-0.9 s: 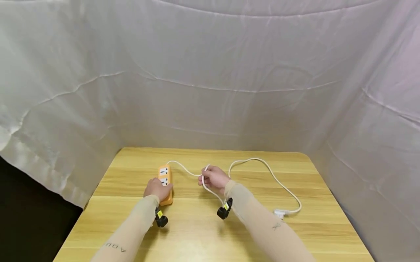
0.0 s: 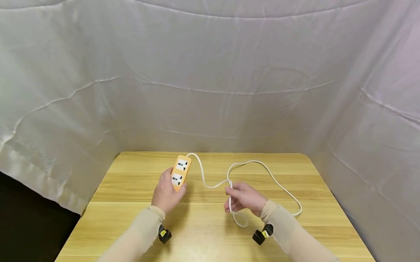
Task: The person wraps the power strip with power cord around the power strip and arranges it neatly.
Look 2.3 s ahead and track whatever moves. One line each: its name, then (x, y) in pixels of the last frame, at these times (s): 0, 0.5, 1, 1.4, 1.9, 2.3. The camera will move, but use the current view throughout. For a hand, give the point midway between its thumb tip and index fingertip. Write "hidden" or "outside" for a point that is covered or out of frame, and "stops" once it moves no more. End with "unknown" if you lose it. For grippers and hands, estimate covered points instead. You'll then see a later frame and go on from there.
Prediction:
orange power strip with white cord: (179, 175) (195, 177) (198, 177) (199, 179) (200, 175) (206, 174)
left hand: (181, 176) (195, 178) (197, 178) (197, 183) (195, 178) (200, 180)
right hand: (227, 193) (232, 177) (223, 186) (225, 182) (232, 181) (223, 187)

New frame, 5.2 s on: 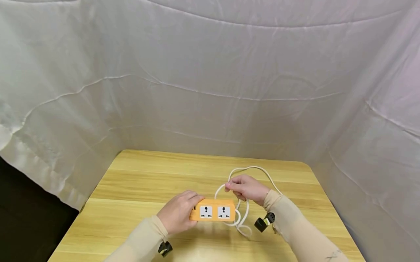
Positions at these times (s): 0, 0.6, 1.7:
orange power strip with white cord: (213, 211) (208, 205) (202, 192)
left hand: (202, 208) (197, 207) (196, 198)
right hand: (227, 188) (227, 186) (214, 217)

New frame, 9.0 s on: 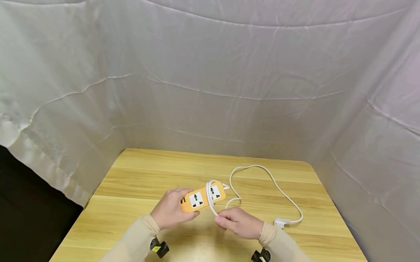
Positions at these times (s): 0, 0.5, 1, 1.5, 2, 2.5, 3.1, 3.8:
orange power strip with white cord: (203, 197) (203, 199) (207, 205) (207, 207) (207, 212) (210, 218) stops
left hand: (199, 203) (200, 205) (201, 209) (201, 210) (201, 213) (201, 217) stops
right hand: (221, 224) (222, 225) (219, 216) (220, 213) (224, 208) (221, 205) stops

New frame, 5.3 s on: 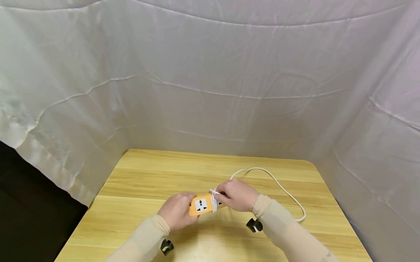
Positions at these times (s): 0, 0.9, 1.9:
orange power strip with white cord: (208, 204) (207, 195) (204, 187)
left hand: (198, 207) (200, 200) (198, 194)
right hand: (217, 198) (218, 203) (213, 211)

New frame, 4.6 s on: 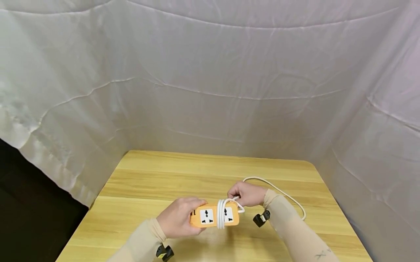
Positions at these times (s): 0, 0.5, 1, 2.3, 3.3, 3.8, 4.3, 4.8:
orange power strip with white cord: (214, 215) (218, 222) (216, 220) (215, 216) (211, 199) (210, 192) (209, 190) (205, 185)
left hand: (208, 217) (209, 221) (207, 219) (205, 217) (203, 203) (202, 197) (201, 196) (201, 193)
right hand: (234, 205) (229, 204) (225, 204) (224, 202) (218, 199) (217, 200) (219, 204) (217, 210)

